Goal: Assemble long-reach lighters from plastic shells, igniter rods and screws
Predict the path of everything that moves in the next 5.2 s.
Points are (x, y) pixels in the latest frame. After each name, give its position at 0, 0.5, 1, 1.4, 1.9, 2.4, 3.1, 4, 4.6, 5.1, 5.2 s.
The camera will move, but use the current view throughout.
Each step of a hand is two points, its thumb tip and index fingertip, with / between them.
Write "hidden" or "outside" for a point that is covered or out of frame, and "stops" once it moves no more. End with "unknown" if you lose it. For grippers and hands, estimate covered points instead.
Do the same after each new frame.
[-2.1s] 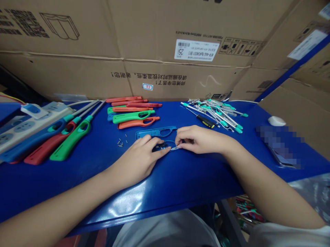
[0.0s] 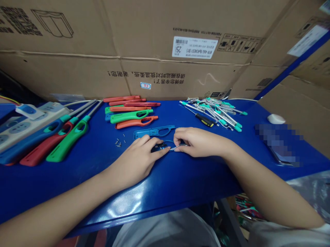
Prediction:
metal igniter rod with teal tip: (175, 148) (175, 146) (173, 147) (173, 147) (172, 148) (172, 147) (180, 144) (181, 144) (178, 146) (181, 145) (175, 146)
left hand: (157, 155)/(171, 149) (158, 154)/(171, 149) (158, 154)/(170, 149) (157, 154)/(172, 148) (159, 153)/(164, 142) (156, 155)/(164, 144) (157, 154)/(161, 149) (157, 155)/(162, 146) stops
right hand: (177, 149)/(179, 148) (175, 143)/(177, 147) (175, 149)/(176, 148) (174, 146)/(174, 146) (176, 147)/(176, 146) (176, 145)/(177, 146) (182, 149)/(173, 146) (184, 146)/(187, 147) (180, 147)/(188, 144) (177, 150)/(173, 146) (175, 149)/(174, 148)

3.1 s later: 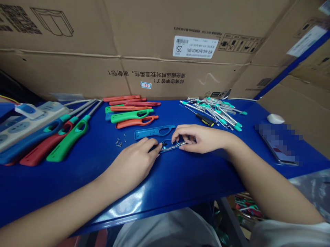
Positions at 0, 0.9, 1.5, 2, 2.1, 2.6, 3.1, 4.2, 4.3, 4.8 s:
metal igniter rod with teal tip: (180, 144) (181, 144) (179, 146) (182, 144) (176, 146) (173, 148) (170, 148) (171, 148) (171, 147) (180, 145)
right hand: (183, 149)/(174, 145) (184, 146)/(188, 147) (180, 147)/(188, 143) (178, 150)/(174, 146) (176, 149)/(175, 147) (177, 146)/(176, 148) (175, 147)/(173, 148) (175, 147)/(175, 150) (175, 147)/(174, 149) (180, 150)/(173, 151)

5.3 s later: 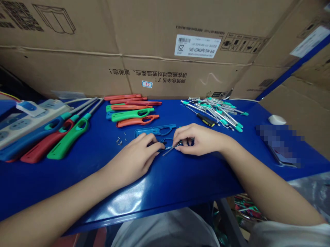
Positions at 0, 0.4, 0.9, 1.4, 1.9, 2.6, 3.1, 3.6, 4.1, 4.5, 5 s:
blue lighter shell half with wiring: (166, 143) (161, 142) (160, 143) (159, 144) (162, 145) (164, 145) (163, 144) (158, 147) (155, 148) (159, 150) (163, 146)
metal igniter rod with teal tip: (179, 144) (173, 146) (173, 146) (176, 147) (196, 140) stops
teal plastic trigger: (179, 129) (179, 129) (179, 129) (179, 129) (181, 129) (184, 128) (171, 140) (164, 145) stops
left hand: (158, 151)/(165, 149) (157, 152)/(169, 147) (157, 151)/(171, 148) (155, 154)/(170, 150) (156, 153)/(168, 150) (157, 152)/(161, 144) (156, 152)/(161, 144) (159, 151)/(162, 145) (159, 152)/(160, 146) (159, 153)/(166, 142) (151, 154)/(167, 143)
right hand: (179, 150)/(174, 151) (177, 143)/(173, 147) (178, 144)/(175, 147) (178, 149)/(173, 151) (184, 128)/(180, 126) (183, 124)/(183, 121) (178, 141)/(178, 142) (172, 144)/(172, 148) (172, 145)/(173, 149) (173, 148)/(173, 151) (176, 131)/(167, 129)

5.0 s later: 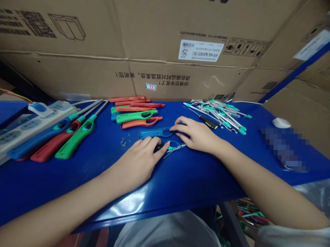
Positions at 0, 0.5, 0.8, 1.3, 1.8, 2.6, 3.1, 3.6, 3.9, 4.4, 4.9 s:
small gas cartridge with white valve: hidden hidden hidden hidden (209, 107) (203, 101) (156, 135) (160, 139) (158, 139) stops
left hand: (155, 155)/(170, 145) (159, 152)/(169, 144) (159, 151)/(162, 144) (159, 153)/(165, 143) (159, 152)/(167, 145) (164, 153)/(170, 138) (161, 138)/(164, 135) (161, 140)/(163, 148) (158, 137)/(162, 142) (162, 142)/(163, 142) (162, 141)/(162, 141)
right hand: (179, 133)/(170, 131) (202, 114)/(197, 113) (220, 112)/(215, 110) (208, 109)/(206, 109) (204, 109)/(204, 110) (202, 104)/(203, 104) (162, 153)/(164, 147) (172, 140)/(175, 141) (168, 141)/(171, 140) (167, 142)/(165, 142) (168, 140)/(169, 142)

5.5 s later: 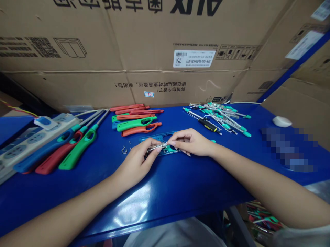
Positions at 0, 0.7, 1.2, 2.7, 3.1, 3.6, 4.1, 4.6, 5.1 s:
right hand: (168, 145)/(167, 146) (167, 145)/(169, 147) (168, 146)/(171, 148) (165, 145)/(172, 145) (164, 145)/(171, 145) (164, 141)/(171, 146) (164, 146)/(171, 145) (170, 135)/(170, 139) (172, 135)/(169, 139)

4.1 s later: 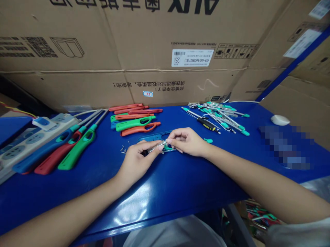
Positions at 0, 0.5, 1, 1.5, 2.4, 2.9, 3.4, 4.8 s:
blue lighter shell half with wiring: (165, 150) (165, 150) (165, 150) (160, 150) (158, 153) (159, 154) (159, 154) (161, 153)
metal igniter rod with teal tip: (208, 141) (208, 141) (208, 141) (208, 141) (203, 135) (204, 137) (202, 136) (205, 135)
left hand: (163, 146)/(167, 144) (158, 149)/(160, 143) (158, 151)/(158, 148) (155, 152)/(158, 150) (154, 153)/(160, 150) (155, 152)/(159, 152) (157, 155)/(159, 153) (158, 151)/(159, 153)
right hand: (162, 145)/(169, 145) (169, 135)/(169, 139) (170, 135)/(167, 138) (171, 147)/(163, 145) (171, 153)/(162, 151) (170, 155)/(162, 151) (171, 154)/(162, 150) (171, 144)/(165, 142)

